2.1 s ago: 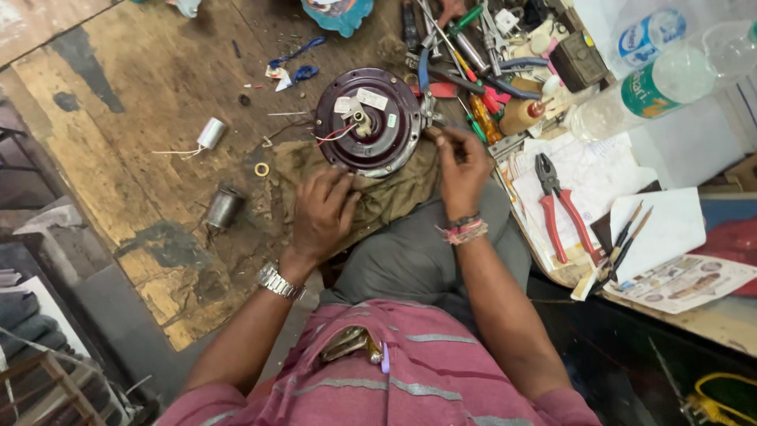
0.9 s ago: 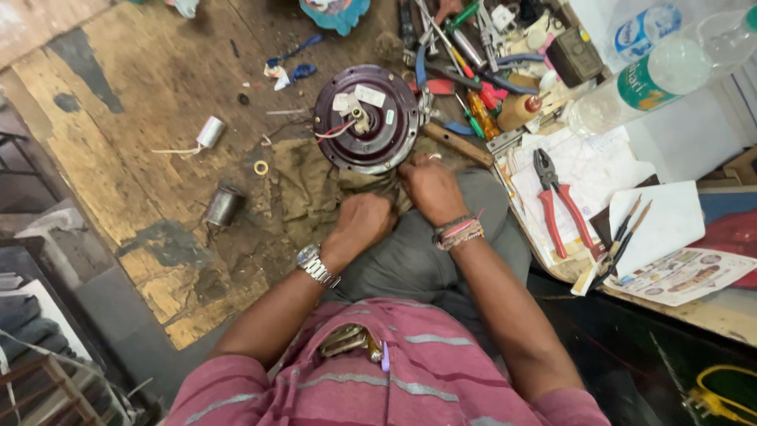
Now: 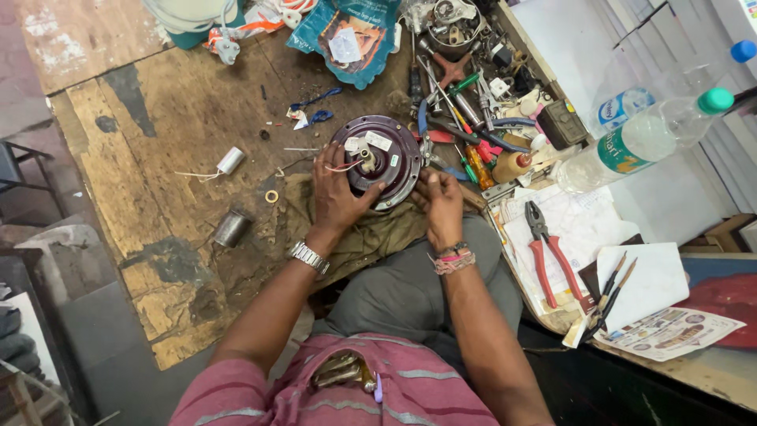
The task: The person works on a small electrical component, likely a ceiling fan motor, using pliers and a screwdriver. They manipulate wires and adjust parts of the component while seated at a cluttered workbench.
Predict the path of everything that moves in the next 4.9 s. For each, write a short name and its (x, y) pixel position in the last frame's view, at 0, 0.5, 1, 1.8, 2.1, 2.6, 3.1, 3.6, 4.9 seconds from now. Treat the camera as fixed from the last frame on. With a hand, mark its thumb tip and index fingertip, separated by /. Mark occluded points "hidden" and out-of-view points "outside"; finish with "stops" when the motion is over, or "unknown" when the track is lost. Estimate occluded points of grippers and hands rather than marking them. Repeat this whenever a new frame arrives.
maroon ceiling fan motor: (374, 162) (364, 146) (336, 165) (359, 161) stops
left hand: (385, 180)/(343, 138) (368, 188)/(350, 162) (346, 211)/(305, 174) (352, 207)/(338, 213) (352, 205)/(360, 220) (357, 209)/(357, 226) (361, 212)/(361, 226) stops
right hand: (432, 168)/(425, 166) (366, 176)/(369, 167) (360, 187)/(357, 182) (383, 183)/(385, 177) (383, 180)/(385, 175) (372, 198)/(368, 198) (364, 194)/(362, 196) stops

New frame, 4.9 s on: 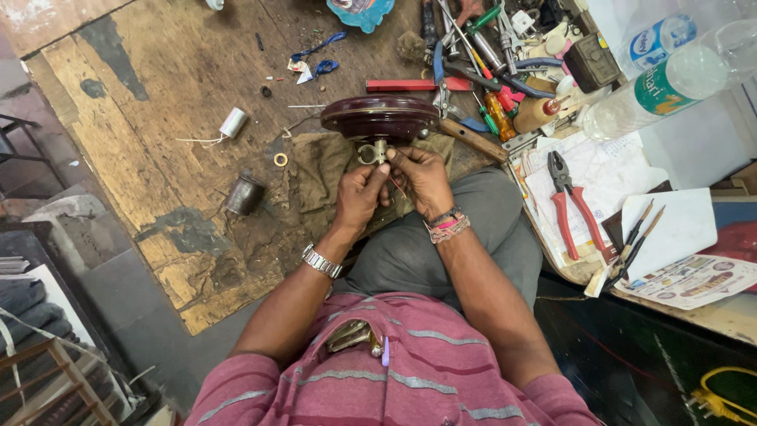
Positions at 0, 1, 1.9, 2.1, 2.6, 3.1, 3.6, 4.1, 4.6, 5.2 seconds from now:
left hand: (386, 167)/(389, 181) (385, 167)/(385, 183) (389, 167)/(390, 181) (391, 167)/(393, 179) (392, 161)/(394, 170) (396, 161)/(397, 173) (400, 157)/(401, 165) (402, 160)/(401, 175) (404, 151)/(404, 149) (402, 155)/(407, 167)
right hand: (390, 148)/(386, 150) (390, 160)/(385, 146) (386, 160)/(382, 151) (386, 157)/(387, 149) (383, 146)/(393, 144) (387, 144)/(401, 143) (465, 221)/(450, 207) (746, 242)/(546, 252) outside/(503, 299) (494, 290)/(379, 236)

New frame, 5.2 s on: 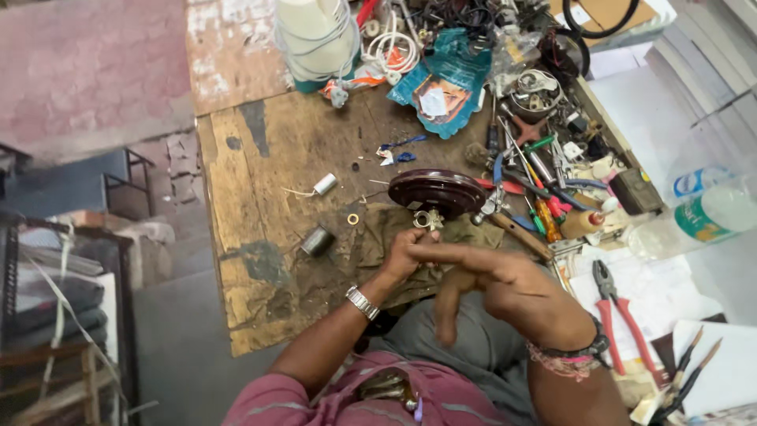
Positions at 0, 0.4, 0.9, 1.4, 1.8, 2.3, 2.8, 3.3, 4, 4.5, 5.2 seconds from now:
maroon ceiling fan motor: (436, 193) (438, 191) (436, 191) (438, 194) (448, 196) (443, 204) (444, 204) (447, 203) stops
small green-handled screwdriver: (537, 221) (537, 221) (537, 221) (537, 221) (537, 221) (537, 221) (537, 221) (545, 226) (489, 230) stops
left hand: (441, 229)/(444, 242) (442, 231)/(441, 243) (437, 228)/(438, 241) (440, 232)/(438, 247) (450, 237)/(448, 248) (441, 246)/(439, 261) (445, 247)/(442, 263) (449, 245)/(448, 258) stops
right hand: (500, 294)/(415, 257) (459, 247)/(456, 236) (454, 245)/(452, 238) (459, 247)/(457, 240) (468, 245)/(462, 238) (542, 237)/(547, 231) (546, 225)/(548, 223) (550, 229)/(558, 222) (485, 229)/(500, 210) (482, 227)/(495, 207) (480, 226)/(492, 204)

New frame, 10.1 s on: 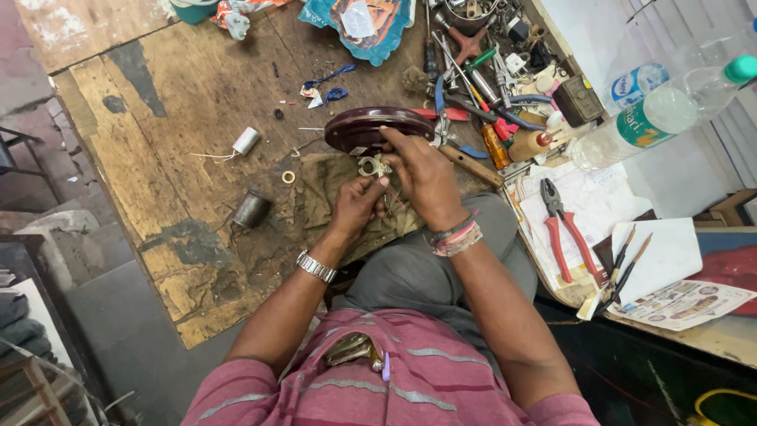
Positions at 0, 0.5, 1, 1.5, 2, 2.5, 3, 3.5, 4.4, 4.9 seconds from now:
right hand: (390, 158)/(385, 128) (394, 160)/(387, 132) (391, 164)/(390, 136) (390, 166)/(381, 137) (388, 164)/(385, 135) (389, 171)/(384, 143) (396, 167)/(384, 136) (389, 168)/(380, 141) (385, 162)/(382, 130) (384, 157)/(380, 133)

